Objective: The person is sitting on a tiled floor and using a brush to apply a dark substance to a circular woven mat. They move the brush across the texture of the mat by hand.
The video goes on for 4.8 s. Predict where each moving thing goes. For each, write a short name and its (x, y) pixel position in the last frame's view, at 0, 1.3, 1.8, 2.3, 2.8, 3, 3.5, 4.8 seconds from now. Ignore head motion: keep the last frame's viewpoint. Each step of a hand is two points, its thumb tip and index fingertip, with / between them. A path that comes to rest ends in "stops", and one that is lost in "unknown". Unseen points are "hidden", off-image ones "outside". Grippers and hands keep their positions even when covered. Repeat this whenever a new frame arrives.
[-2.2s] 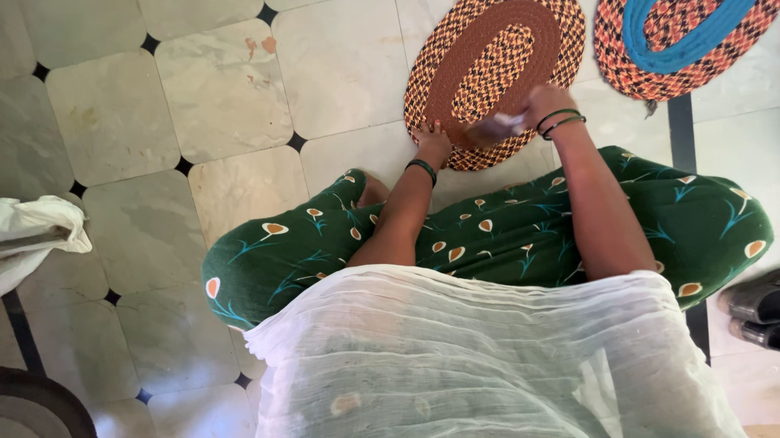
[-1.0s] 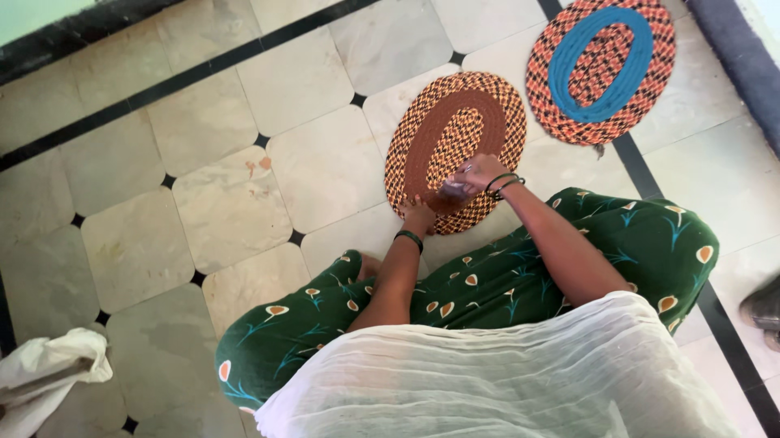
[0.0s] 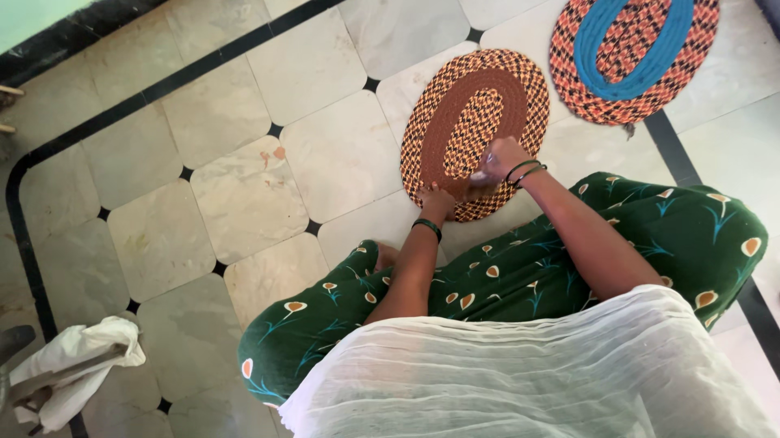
white-handled paintbrush: (480, 176) (501, 153) (499, 151) (507, 153) (483, 157) (470, 175) (474, 169) (495, 156)
left hand: (450, 218)/(442, 192) (451, 230)/(441, 201) (448, 227)/(442, 205) (451, 217)/(442, 204) (463, 218)/(442, 184) (452, 213)/(428, 181) (450, 217)/(425, 184) (448, 211)/(421, 184)
right hand: (483, 166)/(483, 167) (509, 154)/(507, 149) (503, 152)/(501, 146) (514, 149)/(514, 145) (479, 160)/(486, 155) (474, 173)/(474, 170) (480, 167)/(479, 164) (491, 152)/(499, 150)

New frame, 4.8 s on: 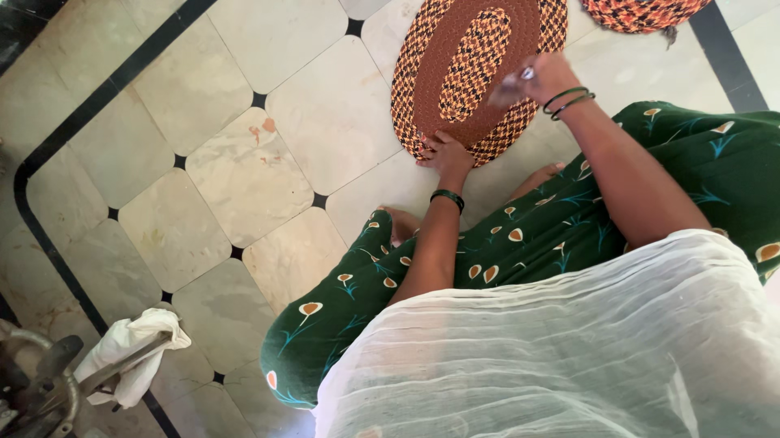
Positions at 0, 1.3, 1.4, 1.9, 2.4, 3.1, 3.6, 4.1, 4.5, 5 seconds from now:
white-handled paintbrush: (512, 86) (494, 94) (493, 114) (479, 105) (486, 93) (474, 103) (468, 99) (486, 69) (506, 50) (521, 39)
left hand: (466, 156)/(433, 132) (450, 152)/(430, 132) stops
right hand: (506, 83)/(516, 79) (504, 94)/(504, 87) (503, 104)/(499, 102) (492, 103)/(489, 98) (499, 84)/(497, 80) (482, 100)/(482, 91) (479, 95)/(479, 86) (488, 68)/(492, 63) (504, 60)/(502, 54) (503, 75)/(501, 62)

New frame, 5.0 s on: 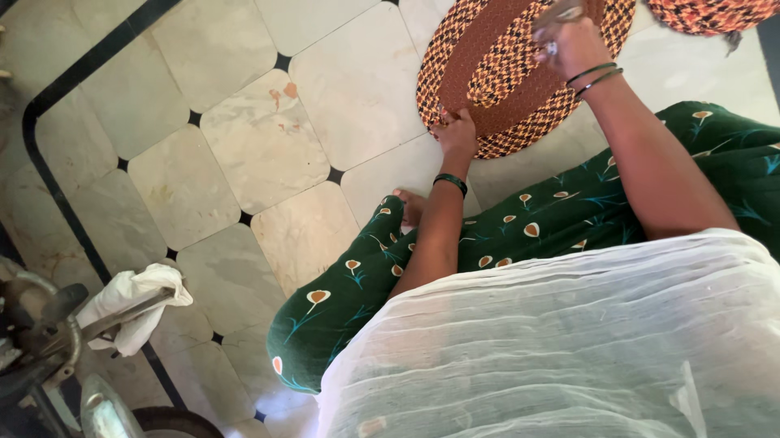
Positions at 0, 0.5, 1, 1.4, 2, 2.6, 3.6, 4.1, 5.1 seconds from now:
white-handled paintbrush: (557, 22) (570, 18) (577, 25) (531, 71) (539, 43) (542, 28) (533, 99) (512, 101) (493, 104)
brown and orange oval woven mat: (520, 51) (522, 50) (522, 50) (522, 52) (521, 51) (523, 49) (513, 71) (511, 70) (511, 88)
left hand: (467, 139)/(459, 116) (467, 138)/(458, 114) (466, 137)/(458, 114) (465, 136)/(457, 114) (469, 136)/(457, 113) (468, 134)/(457, 110) (449, 132)/(436, 110) (447, 132)/(435, 111) (457, 146)/(430, 108)
right hand: (533, 59)/(533, 45) (548, 52)/(547, 43) (551, 53)/(553, 47) (541, 64)/(541, 57) (545, 48)/(550, 42) (536, 45)/(544, 31) (540, 82)/(537, 83) (518, 94)/(517, 89) (489, 112)/(496, 102)

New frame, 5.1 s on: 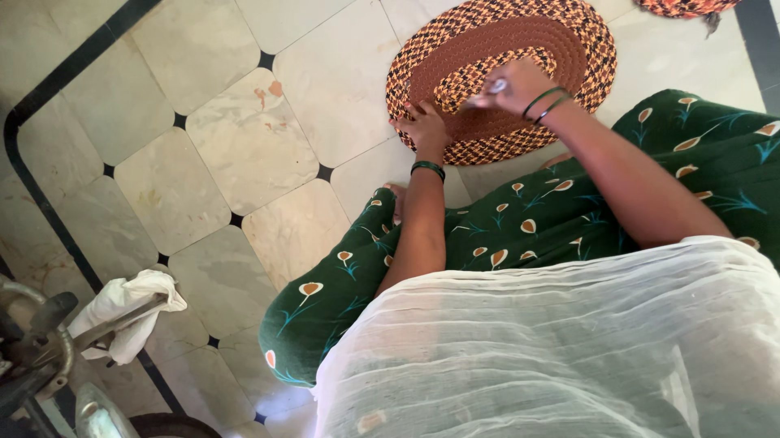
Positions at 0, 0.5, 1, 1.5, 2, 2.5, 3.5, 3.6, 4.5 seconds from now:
white-handled paintbrush: (483, 96) (470, 89) (477, 83) (469, 75) (465, 77) (468, 76) (468, 77) (490, 73) (489, 71)
right hand: (479, 104)/(486, 94) (476, 94)/(480, 84) (481, 87)/(487, 75) (477, 84)/(482, 69) (477, 87)/(479, 74) (477, 93)/(480, 78) (478, 85)/(481, 73) (493, 76)/(502, 63) (485, 81)/(495, 73)

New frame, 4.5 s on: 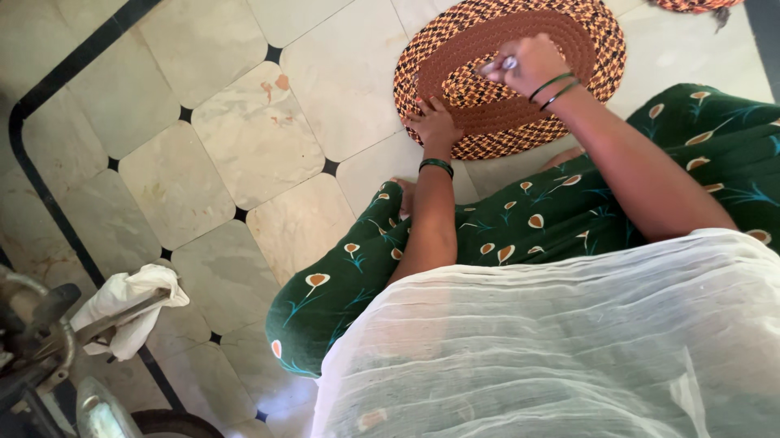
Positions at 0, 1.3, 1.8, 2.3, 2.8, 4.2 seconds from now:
white-handled paintbrush: (496, 66) (497, 86) (477, 90) (487, 77) (520, 66) (483, 90)
right hand: (492, 76)/(503, 68) (488, 85)/(500, 78) (479, 90)/(480, 87) (485, 79)/(489, 72) (516, 77)/(529, 65) (484, 94)/(488, 87)

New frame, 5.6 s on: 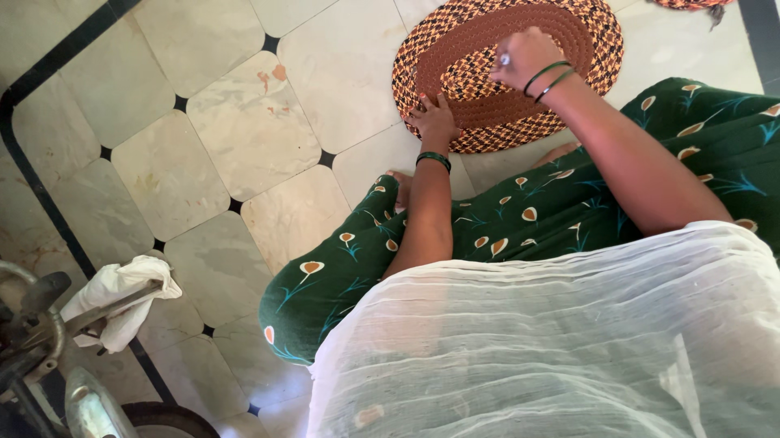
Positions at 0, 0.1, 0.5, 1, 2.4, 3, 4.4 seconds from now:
white-handled paintbrush: (503, 62) (477, 76) (512, 60) (518, 62) (465, 79) (482, 65) (497, 76)
right hand: (492, 75)/(501, 66) (474, 84)/(482, 76) (501, 78)/(518, 60) (514, 69)/(527, 57) (469, 91)/(473, 77) (486, 76)/(491, 66) (497, 77)/(502, 71)

